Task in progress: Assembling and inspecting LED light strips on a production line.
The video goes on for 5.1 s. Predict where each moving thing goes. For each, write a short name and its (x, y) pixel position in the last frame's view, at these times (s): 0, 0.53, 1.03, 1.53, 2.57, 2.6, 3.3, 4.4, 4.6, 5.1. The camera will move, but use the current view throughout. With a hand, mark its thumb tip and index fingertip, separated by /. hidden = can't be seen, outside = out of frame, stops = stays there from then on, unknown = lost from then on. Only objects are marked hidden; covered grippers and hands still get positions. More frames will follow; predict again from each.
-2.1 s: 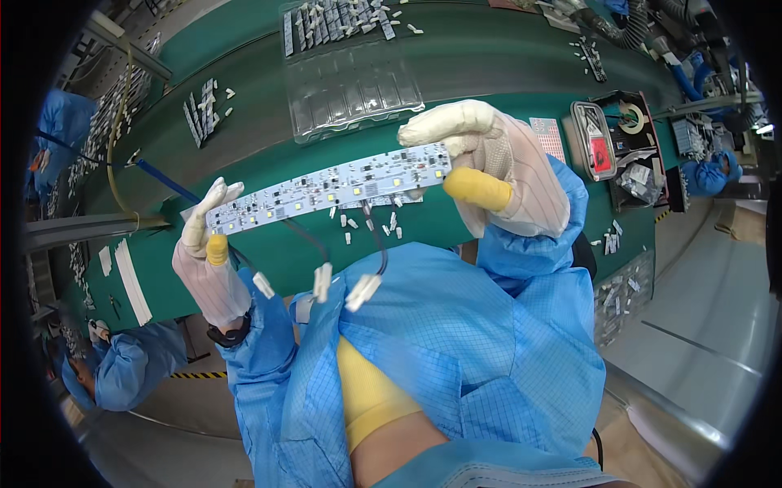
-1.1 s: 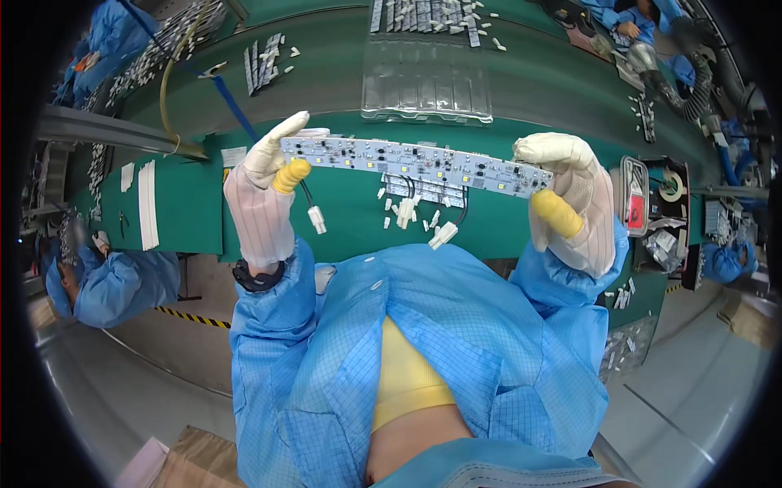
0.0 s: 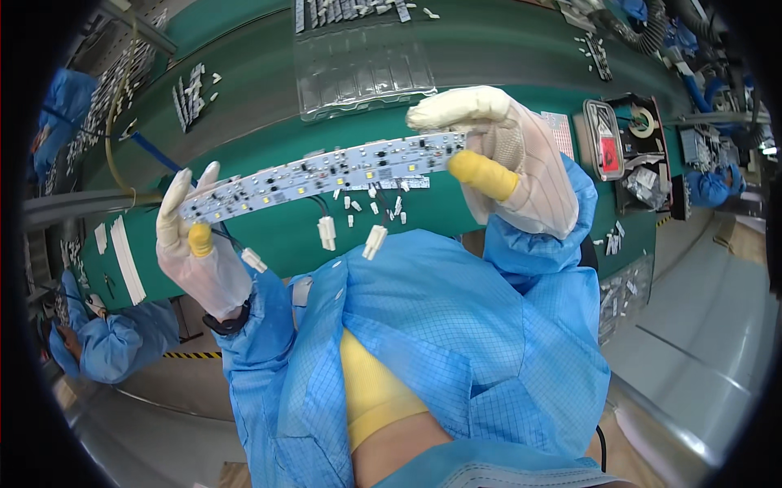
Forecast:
LED strip board with wire connectors: (320, 173) (322, 180) (306, 179) (309, 183) (313, 171) (315, 167) (321, 154) (319, 148) (321, 157) (336, 139)
left hand: (194, 211)/(184, 175) (185, 225)/(172, 183) (187, 244)/(174, 195) (199, 246)/(169, 218) (193, 260)/(185, 216) (195, 256)/(172, 208) (193, 194)/(205, 159) (223, 178)/(205, 143) (219, 165)/(220, 139) (231, 192)/(243, 173)
right hand: (452, 159)/(426, 114) (449, 171)/(421, 121) (431, 144)/(438, 102) (420, 141)/(445, 129) (422, 146)/(446, 136) (425, 148)/(449, 141) (457, 133)/(418, 101) (464, 135)/(436, 92) (445, 161)/(413, 106) (461, 81)/(441, 98)

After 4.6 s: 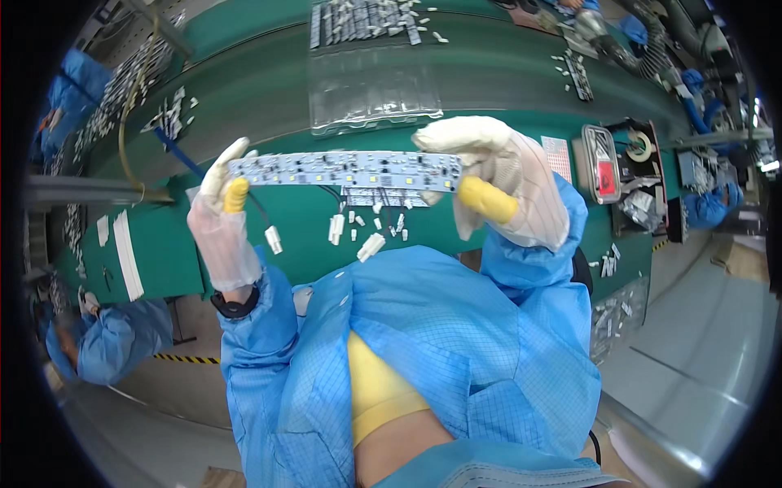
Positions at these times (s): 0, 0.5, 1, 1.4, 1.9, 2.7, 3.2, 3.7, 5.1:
LED strip board with wire connectors: (342, 168) (364, 150) (343, 163) (350, 145) (289, 194) hidden hidden hidden (287, 194)
LED strip board with wire connectors: (386, 180) (386, 180) (386, 180) (386, 180) (387, 174) (372, 179) (348, 181) (350, 175) (329, 163)
left hand: (243, 167)/(243, 142) (254, 193)/(265, 176) (238, 182)/(244, 160) (254, 169)/(268, 143) (246, 193)/(243, 178) (310, 229)/(285, 181) (272, 209)/(263, 172) (236, 188)/(228, 154) (245, 180)/(225, 145)
right hand: (455, 178)/(428, 128) (471, 107)/(452, 122) (463, 114)/(439, 143) (454, 123)/(435, 110) (417, 179)/(422, 168) (518, 139)/(489, 105) (499, 145)/(478, 110) (468, 176)/(445, 133) (464, 151)/(440, 115)

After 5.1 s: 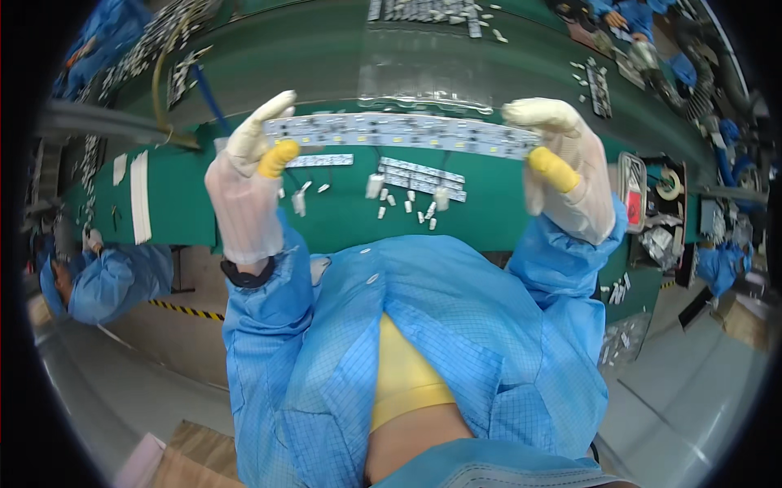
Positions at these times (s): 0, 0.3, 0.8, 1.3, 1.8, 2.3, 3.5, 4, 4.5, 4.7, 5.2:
LED strip board with wire connectors: (401, 131) (398, 142) (400, 123) (398, 148) (403, 131) (392, 114) (394, 163) (387, 158) (371, 139) (375, 141) (379, 136)
yellow and black cutting pliers: (533, 164) (533, 164) (533, 164) (533, 164) (533, 164) (533, 164) (533, 164) (528, 163) (411, 212) (409, 205) (416, 195)
left hand: (296, 133)/(279, 93) (294, 122)/(287, 98) (283, 152)/(314, 127) (300, 122)/(307, 99) (282, 137)/(290, 120) (297, 124)/(328, 96) (352, 179)/(354, 154) (339, 174)/(351, 155) (318, 172)/(327, 149) (327, 176)/(337, 151) (337, 180)/(339, 146)
right hand: (534, 149)/(510, 109) (528, 176)/(489, 121) (544, 113)/(503, 98) (521, 163)/(495, 159) (547, 120)/(501, 127) (529, 114)/(502, 88) (507, 146)/(465, 119) (524, 178)/(546, 157) (412, 255)/(431, 187) (408, 241)/(434, 181) (417, 229)/(442, 182)

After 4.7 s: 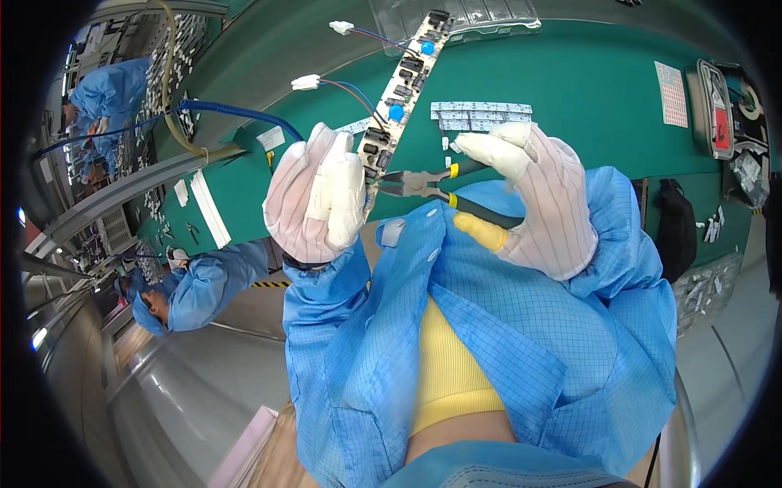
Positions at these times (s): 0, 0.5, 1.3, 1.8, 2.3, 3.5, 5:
LED strip board with wire connectors: (398, 104) (401, 95) (377, 115) (376, 111) (367, 112) (362, 112) hidden
yellow and black cutting pliers: (446, 187) (455, 169) (582, 100) (609, 87) stops
bunch of LED strip boards: outside outside outside outside outside (451, 84) hidden
left hand: (349, 167)/(346, 140) (362, 166)/(348, 132) (334, 123)/(341, 134) (359, 118)/(349, 94) (377, 115)/(372, 100) (399, 110)/(398, 97) (365, 224)/(313, 142)
right hand: (460, 222)/(474, 145) (470, 204)/(488, 142) (587, 86)/(597, 62) (520, 81)/(528, 54) outside (533, 108)/(505, 77) (672, 66)/(636, 13)

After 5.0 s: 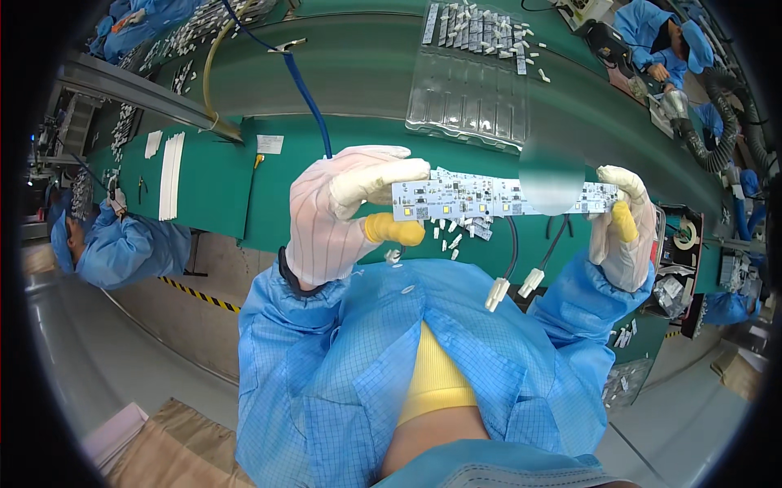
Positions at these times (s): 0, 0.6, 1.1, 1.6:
LED strip board with wire connectors: (505, 198) (496, 192) (507, 179) (515, 170)
left hand: (423, 234)/(417, 165) (409, 218)/(401, 158) (403, 239)/(410, 223) (474, 157)/(478, 133)
right hand: (616, 198)/(607, 166) (618, 197)/(605, 166) (407, 224)/(387, 202) (419, 236)/(406, 175)

